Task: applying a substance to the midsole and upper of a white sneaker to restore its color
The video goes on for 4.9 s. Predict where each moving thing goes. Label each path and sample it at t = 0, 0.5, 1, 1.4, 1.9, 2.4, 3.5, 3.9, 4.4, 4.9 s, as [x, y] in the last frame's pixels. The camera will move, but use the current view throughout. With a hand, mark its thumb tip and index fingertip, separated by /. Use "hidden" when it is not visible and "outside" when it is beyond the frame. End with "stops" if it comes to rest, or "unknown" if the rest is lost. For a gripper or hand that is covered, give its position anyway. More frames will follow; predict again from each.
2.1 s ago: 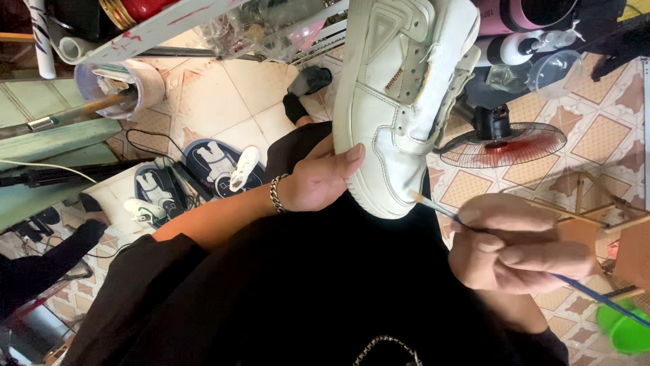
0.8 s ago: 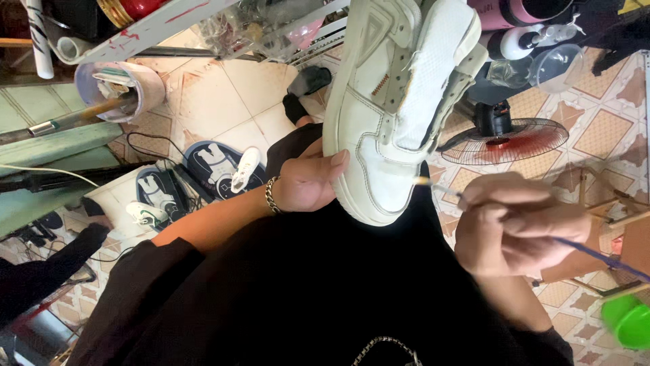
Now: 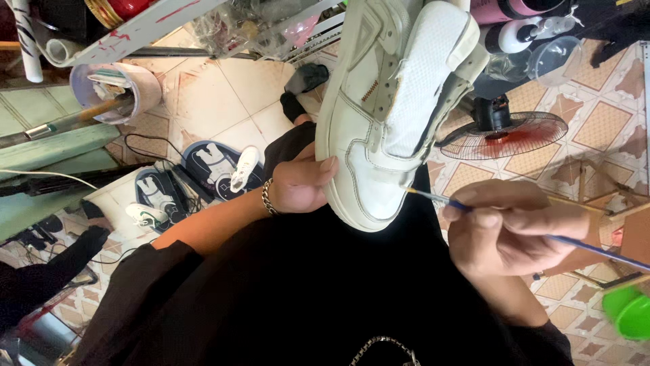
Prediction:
blue paintbrush: [528, 229] [533, 210] [529, 224] [538, 226] [537, 238] [537, 233] [523, 261] [522, 259] [528, 264] [522, 263]
left hand: [333, 164]/[366, 142] [335, 169]/[365, 139] [334, 171]/[361, 138] [331, 163]/[366, 134] [327, 155]/[360, 129] [323, 149]/[329, 123] [314, 131]/[383, 123] [313, 130]/[379, 123] [317, 144]/[356, 119] [324, 157]/[345, 120]
right hand: [485, 207]/[522, 222] [499, 182]/[527, 205] [495, 189]/[533, 214] [498, 192]/[536, 219] [493, 208]/[533, 227] [503, 202]/[531, 225] [472, 215]/[507, 243] [469, 211]/[510, 241] [476, 210]/[517, 243] [476, 214]/[509, 240]

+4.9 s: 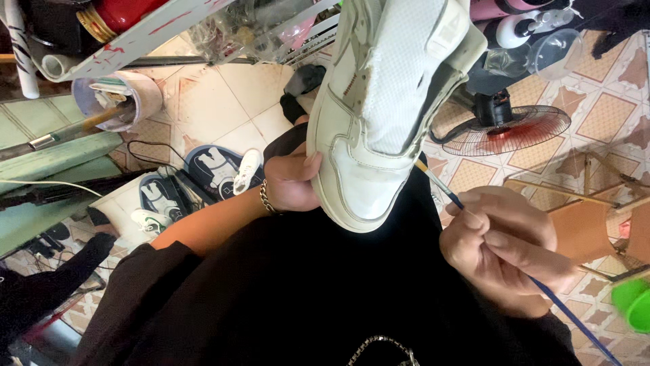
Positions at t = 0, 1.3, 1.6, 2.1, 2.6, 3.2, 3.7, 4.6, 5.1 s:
white sneaker: [387, 104] [384, 102] [387, 102] [384, 99] [387, 90] stops
blue paintbrush: [518, 262] [528, 243] [530, 216] [525, 221] [535, 213] [538, 234] [538, 237] [506, 251] [512, 243]
left hand: [320, 160]/[340, 122] [322, 163]/[355, 127] [322, 163]/[352, 126] [318, 151]/[343, 116] [313, 130]/[376, 117] [311, 128]/[382, 118] [310, 130]/[382, 126] [308, 125]/[384, 124] [314, 126]/[381, 115]
right hand: [471, 214]/[505, 239] [479, 197]/[516, 225] [497, 180]/[526, 207] [491, 182]/[518, 202] [490, 178]/[528, 200] [487, 195]/[522, 217] [484, 191]/[518, 218] [458, 205]/[491, 230] [465, 204]/[502, 231]

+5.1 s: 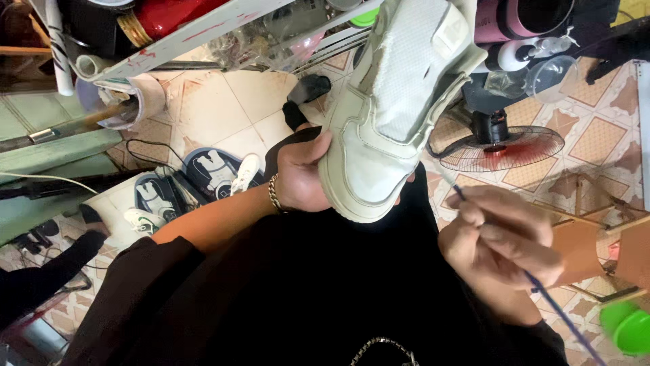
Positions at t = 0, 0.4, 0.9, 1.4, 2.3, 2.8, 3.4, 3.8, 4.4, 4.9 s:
white sneaker: [397, 102] [398, 102] [400, 103] [401, 103] [400, 98] [402, 100] [398, 100] [390, 93] [387, 118] [361, 113]
blue paintbrush: [514, 256] [521, 263] [532, 241] [529, 227] [522, 238] [522, 235] [509, 265] [550, 240] hidden hidden
left hand: [325, 136]/[389, 128] [336, 142]/[374, 128] [337, 142]/[373, 126] [339, 147]/[372, 128] [343, 150]/[374, 131] [350, 155]/[380, 132] [354, 154]/[380, 129] [352, 149]/[374, 120] [321, 113]/[364, 107] [295, 107]/[339, 95]
right hand: [470, 217]/[505, 244] [463, 219]/[500, 238] [477, 209]/[517, 223] [477, 214]/[513, 225] [465, 221]/[498, 228] [465, 218]/[498, 227] [441, 231]/[467, 247] [484, 213]/[521, 224] unknown

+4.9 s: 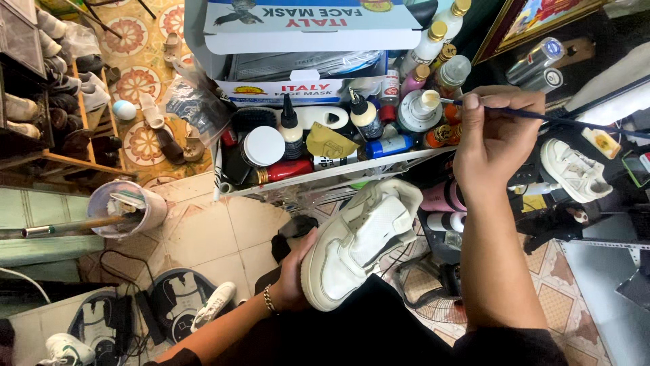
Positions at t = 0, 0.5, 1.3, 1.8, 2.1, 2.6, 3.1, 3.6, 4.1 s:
white sneaker: [360, 242] [359, 239] [367, 228] [374, 234] [371, 233] stops
blue paintbrush: [538, 116] [532, 136] [491, 326] [491, 340] [496, 341] [494, 339] [491, 346] [491, 332] [461, 323]
left hand: [314, 231]/[344, 228] [327, 250]/[346, 244] [373, 298]/[381, 259] [379, 305]/[388, 275] [377, 308]/[380, 271] [376, 306]/[382, 271] [374, 305]/[379, 269] [371, 305]/[378, 266] [375, 299]/[378, 260]
right hand: [475, 96]/[495, 105] [508, 123]/[527, 136] [454, 306]/[479, 319] [448, 310]/[469, 331] [453, 308]/[471, 336] [449, 307]/[459, 335] [446, 313]/[464, 333] [451, 302]/[467, 319] [431, 292]/[430, 275]

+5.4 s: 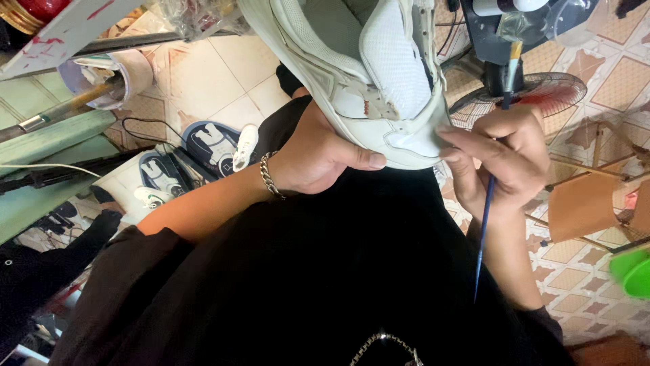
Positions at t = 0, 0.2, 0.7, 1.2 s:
blue paintbrush: [494, 171] [487, 168] [495, 157] [503, 151]
right hand: [449, 145]/[444, 126] [443, 149]/[432, 128] [445, 149]/[431, 131] [449, 154]/[437, 140]

